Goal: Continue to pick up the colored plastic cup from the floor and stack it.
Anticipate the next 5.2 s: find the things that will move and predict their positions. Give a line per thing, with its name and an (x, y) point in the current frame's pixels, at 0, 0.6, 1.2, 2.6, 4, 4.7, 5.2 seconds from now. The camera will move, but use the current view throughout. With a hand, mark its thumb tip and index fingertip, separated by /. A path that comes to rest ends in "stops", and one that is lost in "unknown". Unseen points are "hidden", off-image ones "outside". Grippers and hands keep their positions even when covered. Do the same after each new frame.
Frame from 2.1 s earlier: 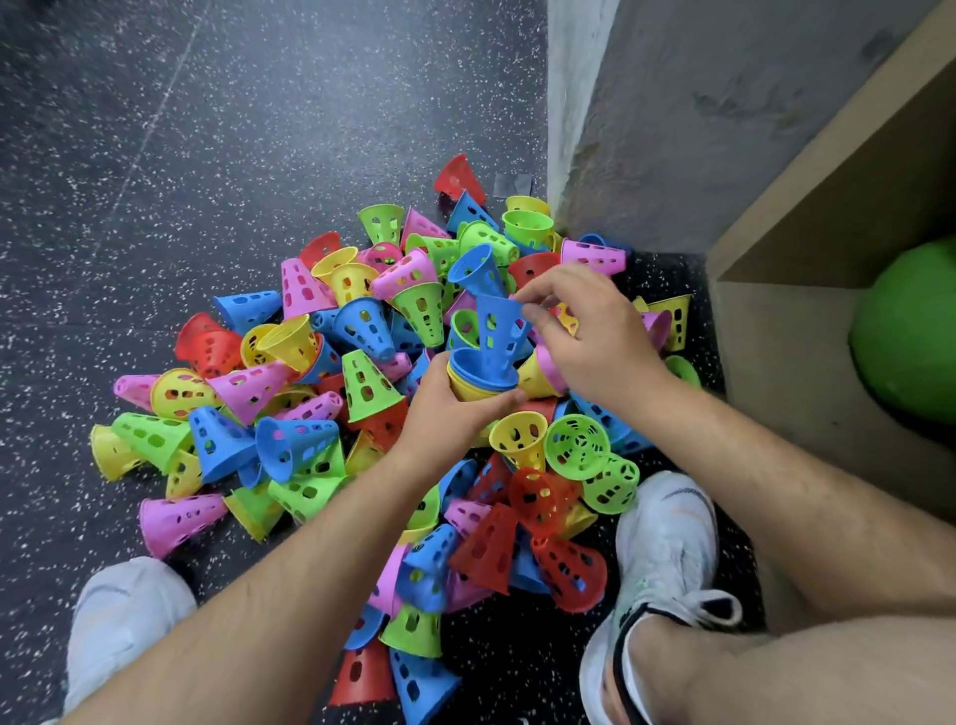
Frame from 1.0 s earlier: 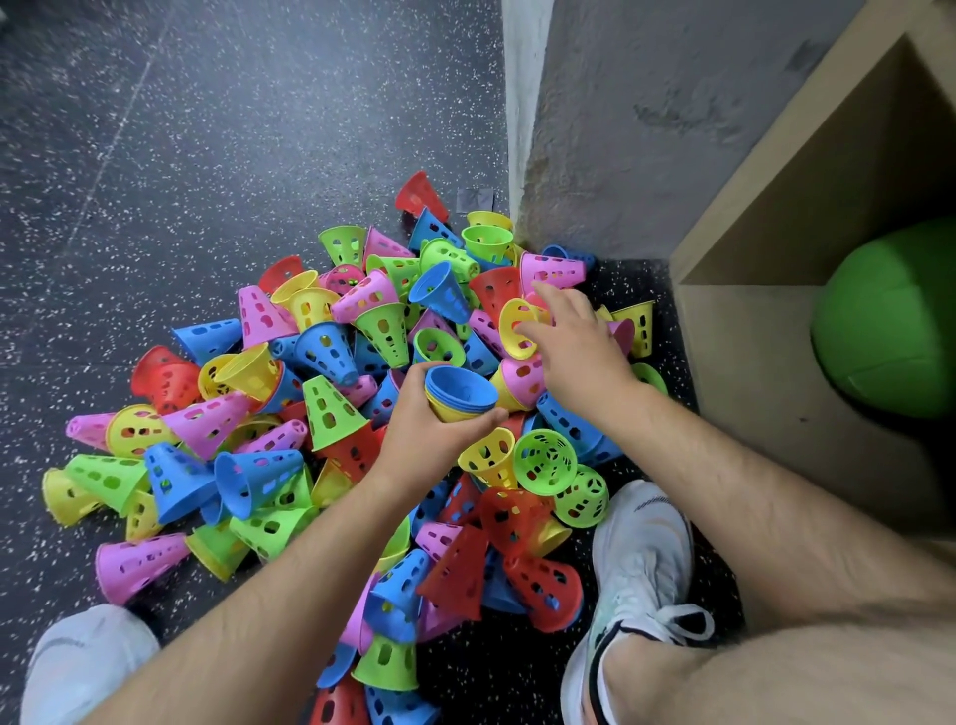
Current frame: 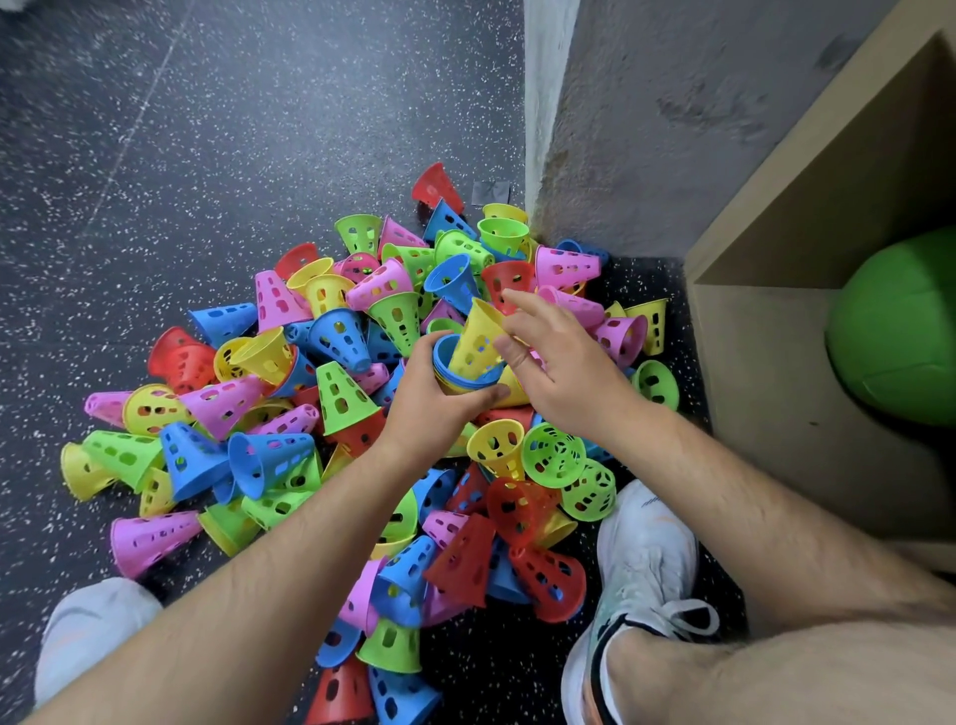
stack of colored cups: (466, 369) (501, 365) (489, 364) (478, 389) (482, 427) (531, 471) (511, 446)
yellow cup: (478, 341) (503, 356) (490, 356) hidden hidden hidden hidden
pink cup: (575, 309) (554, 311) (515, 297) (481, 380) hidden hidden hidden
nested pink and yellow cups: (512, 386) hidden hidden (527, 377) (485, 414) (532, 454) (513, 431)
green cup: (587, 490) (587, 490) (587, 490) (587, 490) (587, 490) (586, 491) (578, 385)
left hand: (508, 390)/(465, 340) (538, 395)/(499, 341) (527, 392)/(489, 344) (512, 419)/(476, 369) (517, 458)/(480, 403) (566, 515)/(533, 441) (550, 490)/(512, 413)
right hand: (500, 341)/(498, 337) (579, 339)/(542, 303) (538, 318)/(538, 312) (542, 394)/(520, 351) (491, 462)/(498, 388) (586, 523)/(578, 463) (572, 434)/(603, 381)

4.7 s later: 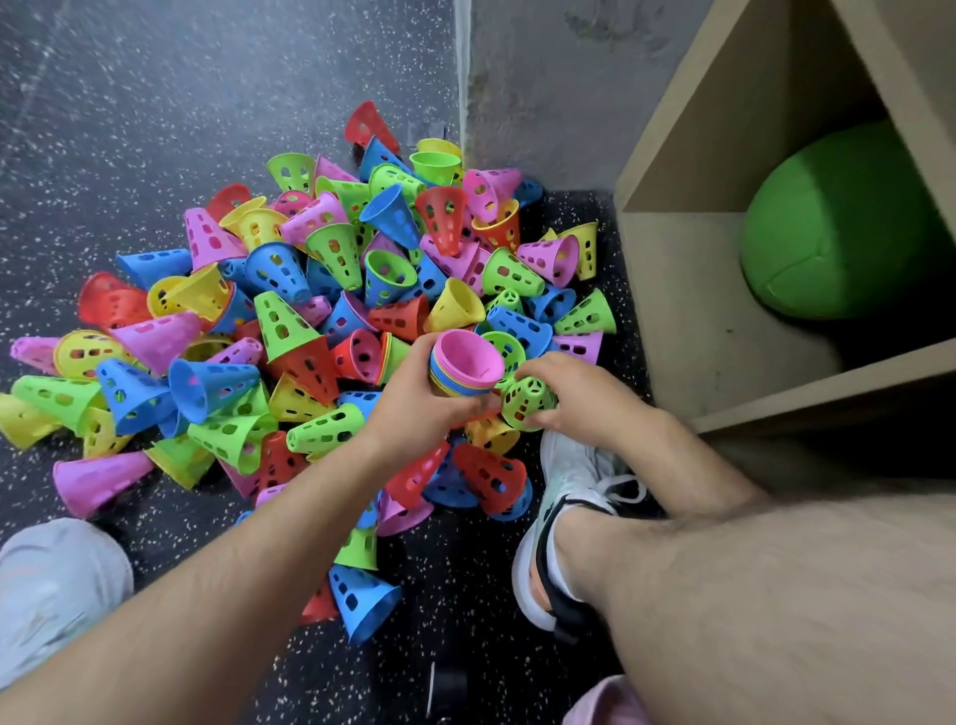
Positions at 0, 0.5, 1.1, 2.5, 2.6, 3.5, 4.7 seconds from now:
stack of colored cups: (465, 368) (444, 345) (426, 339) (396, 356) (397, 356) (314, 421) (395, 393)
nested pink and yellow cups: (468, 359) (447, 336) (430, 329) hidden hidden hidden hidden
green cup: (526, 401) (501, 281) (451, 273) (401, 343) (403, 345) hidden hidden
red cup: (462, 414) (462, 414) (462, 414) (460, 304) (439, 297) (316, 406) hidden
red cup: (417, 474) (417, 474) (417, 474) (417, 474) (417, 474) (403, 472) (411, 352)
left hand: (497, 403)/(466, 342) (481, 380)/(444, 316) (464, 371)/(427, 310) (432, 381)/(396, 336) (435, 384)/(399, 337) (355, 455)/(314, 409) (427, 426)/(392, 374)
right hand: (523, 421)/(515, 371) (489, 311)/(520, 270) (436, 308)/(471, 255) (495, 298)/(487, 293) (476, 287)/(468, 282) (413, 519)/(370, 480) (413, 366)/(442, 357)

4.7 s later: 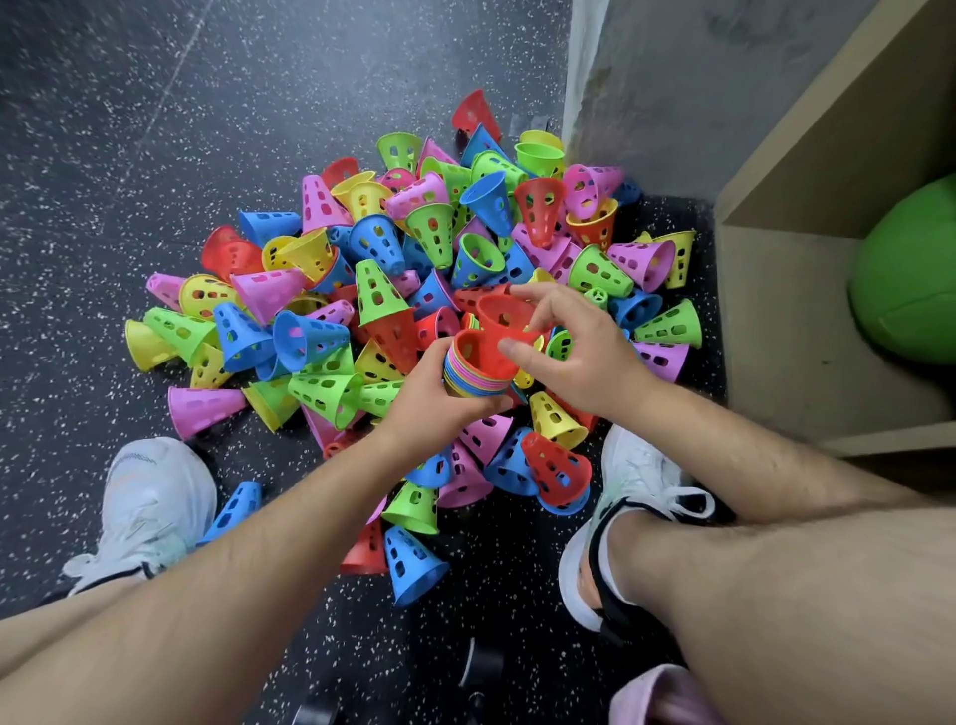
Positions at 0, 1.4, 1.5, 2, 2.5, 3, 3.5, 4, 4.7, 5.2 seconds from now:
stack of colored cups: (478, 369) (464, 368) (464, 363) (475, 364) (487, 368) (499, 370) (513, 398) (499, 386) (523, 382) (522, 382)
red cup: (500, 332) (468, 354) (468, 351) hidden hidden hidden hidden hidden hidden hidden
red cup: (556, 469) (542, 327) (533, 301) (516, 336) (511, 316) (504, 358) (520, 384) (505, 372) hidden hidden
yellow cup: (556, 420) (556, 420) (556, 420) (556, 420) (556, 420) (556, 420) (560, 436) (595, 361) (537, 370) (535, 370)
left hand: (506, 405)/(477, 351) (491, 406)/(462, 355) (491, 403)/(463, 350) (509, 400)/(478, 341) (520, 402)/(489, 345) (527, 411)/(497, 354) (541, 439)/(513, 376) (527, 427)/(498, 368) (550, 425)/(520, 364) (548, 426)/(519, 365)
right hand: (506, 344)/(536, 339) (550, 310)/(575, 292) (547, 293)/(566, 262) (506, 362)/(492, 289) (513, 342)/(545, 305) (553, 359)/(546, 326) (572, 454)/(551, 438) (578, 375)/(602, 335) (575, 358)/(575, 328) (558, 375)/(578, 319)

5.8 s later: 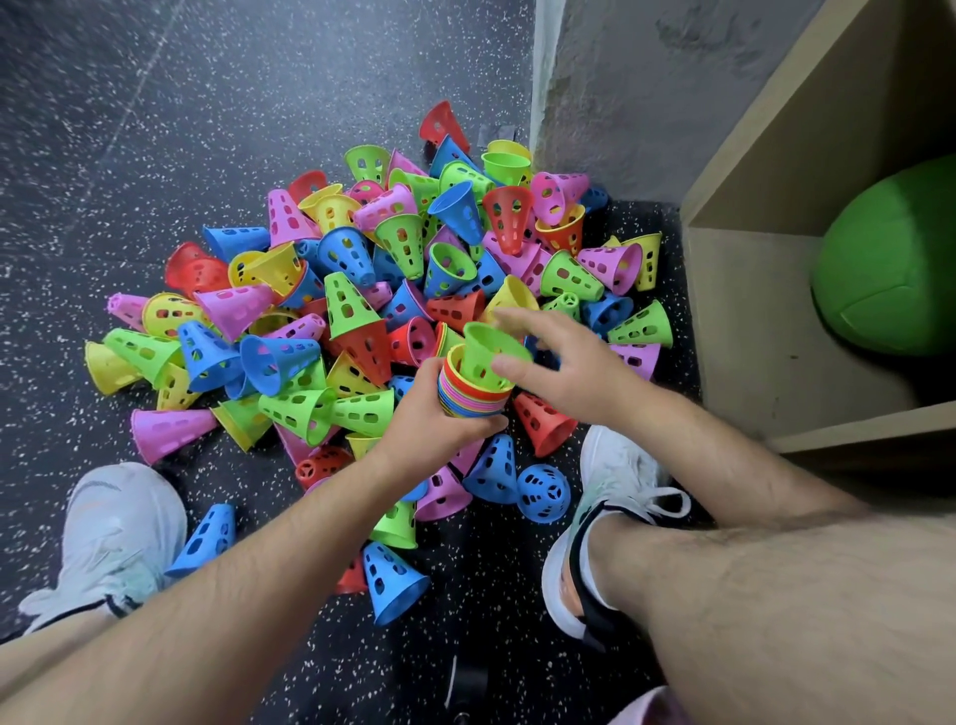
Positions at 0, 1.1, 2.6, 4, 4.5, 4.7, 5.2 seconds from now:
stack of colored cups: (474, 386) (441, 384) (491, 406) (436, 385) (427, 384) (424, 385) (408, 358)
green cup: (490, 356) (439, 368) hidden hidden hidden hidden hidden
yellow cup: hidden (479, 304) (498, 393) hidden hidden hidden hidden
red cup: (544, 423) (544, 423) (538, 408) (436, 368) (427, 367) (425, 367) hidden
nested red and blue cups: hidden hidden hidden (482, 393) (473, 345) (448, 311) (412, 337)
left hand: (504, 421)/(467, 366) (469, 420)/(437, 374) (519, 445)/(489, 390) (467, 421)/(431, 376) (457, 420)/(421, 377) (455, 419)/(419, 376) (437, 393)/(404, 363)
right hand: (495, 361)/(494, 314) (514, 307)/(508, 303) (547, 403)/(552, 413) (471, 397)/(487, 387) (490, 337)/(493, 338) (483, 301)/(480, 289) (455, 313)/(441, 303)

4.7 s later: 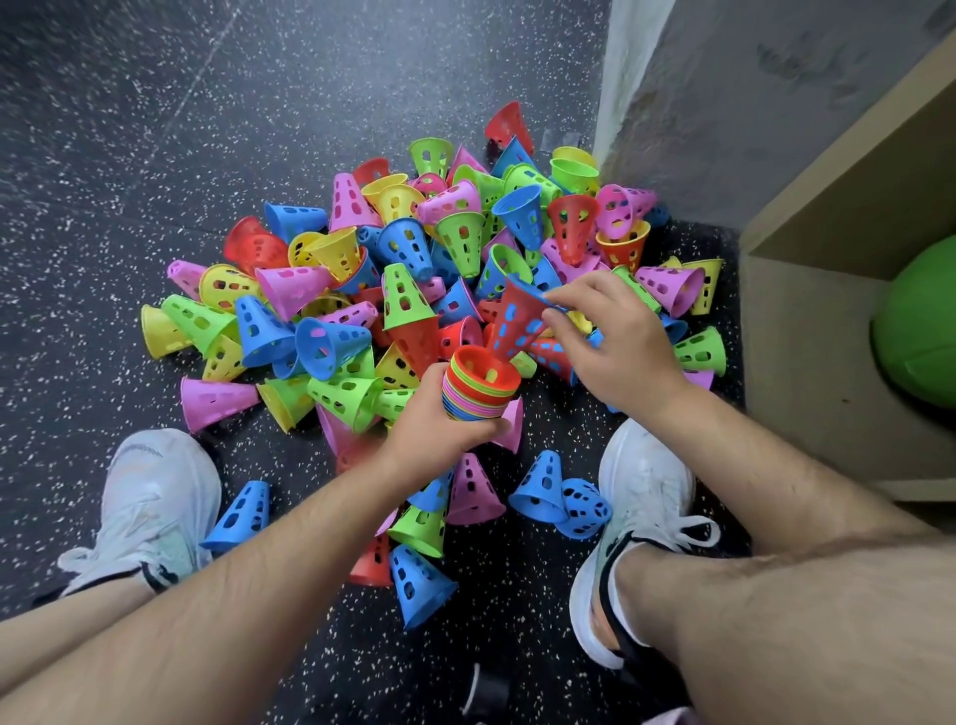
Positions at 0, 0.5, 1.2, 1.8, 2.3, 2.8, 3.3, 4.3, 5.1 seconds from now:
stack of colored cups: (478, 387) (464, 358) (476, 330) (477, 341) (463, 372) (465, 367) (452, 364) (468, 370) (459, 365)
nested red and blue cups: (517, 317) (470, 338) (481, 310) (483, 321) hidden hidden hidden hidden hidden
nested green and red cups: (521, 363) (521, 363) (523, 329) (524, 264) (470, 347) (472, 342) (460, 339) hidden hidden
nested red and pink cups: hidden hidden hidden hidden (517, 373) (513, 363) (506, 303) (478, 341) hidden
pink cup: (508, 426) (508, 426) (508, 426) (508, 426) (508, 426) (508, 426) (508, 426) (498, 438) (469, 336)
left hand: (508, 426)/(473, 378) (490, 397)/(458, 363) (507, 368)/(474, 328) (507, 383)/(473, 343) (496, 416)/(462, 376) (495, 412)/(461, 370) (482, 412)/(448, 368) (496, 419)/(459, 376) (491, 412)/(450, 371)
right hand: (555, 311)/(552, 299) (519, 319)/(504, 307) (539, 313)/(528, 304) (558, 249)/(548, 238) (516, 349)/(505, 331) (498, 365)/(520, 379) (536, 300)/(539, 325) (495, 412)/(530, 434) (503, 331)/(489, 326)

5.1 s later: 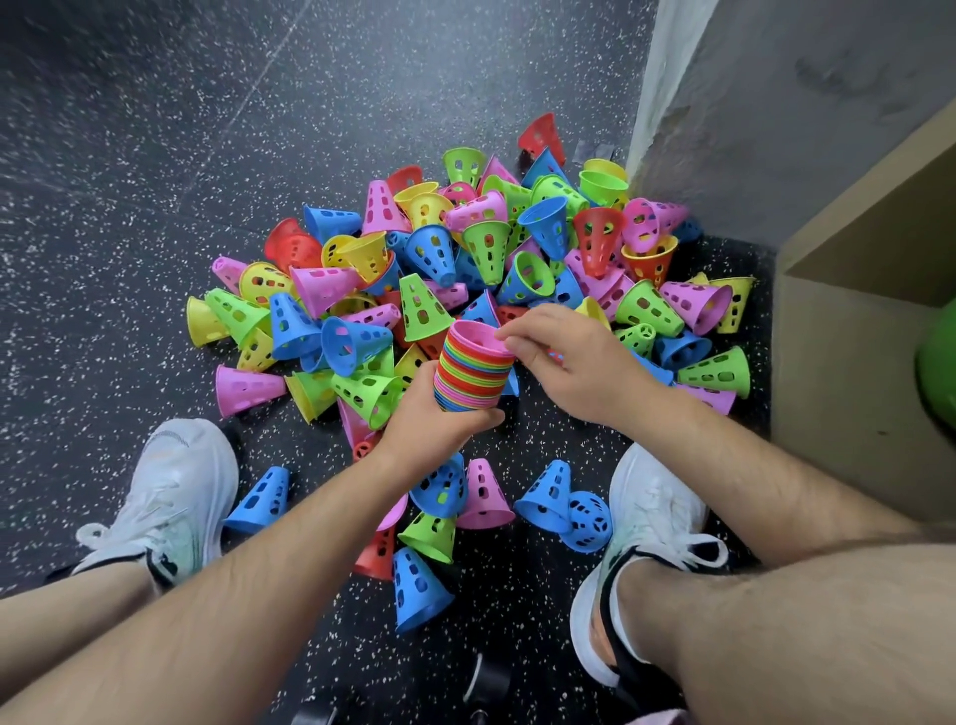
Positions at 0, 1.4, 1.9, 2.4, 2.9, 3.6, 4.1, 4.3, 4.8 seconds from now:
stack of colored cups: (472, 369) (422, 380) (352, 354) (175, 488) (148, 488) (249, 483) (286, 482) (276, 497) (287, 511)
blue cup: (509, 383) (433, 353) (362, 308) (172, 455) (138, 455) hidden hidden hidden hidden
blue cup: (260, 501) (260, 501) (260, 501) (260, 501) (263, 507) (251, 415) (297, 445) (292, 460) (301, 473)
pink cup: hidden (377, 499) (377, 499) (377, 499) (377, 499) (377, 499) (377, 499) (366, 493) (367, 452)
left hand: (501, 418)/(464, 375) (452, 430)/(419, 388) (392, 430)/(347, 365) (223, 536)/(178, 506) (200, 531)/(152, 501) (287, 534)/(246, 505) (319, 540)/(274, 497) (310, 553)/(262, 509) (316, 566)/(271, 525)
right hand: (515, 339)/(503, 333) (466, 358)/(454, 341) (382, 323)/(365, 307) (253, 478)/(245, 475) (278, 499)/(238, 486) (261, 418)/(270, 412) (315, 485)/(315, 462) (332, 514)/(373, 535) (361, 471)/(374, 462)

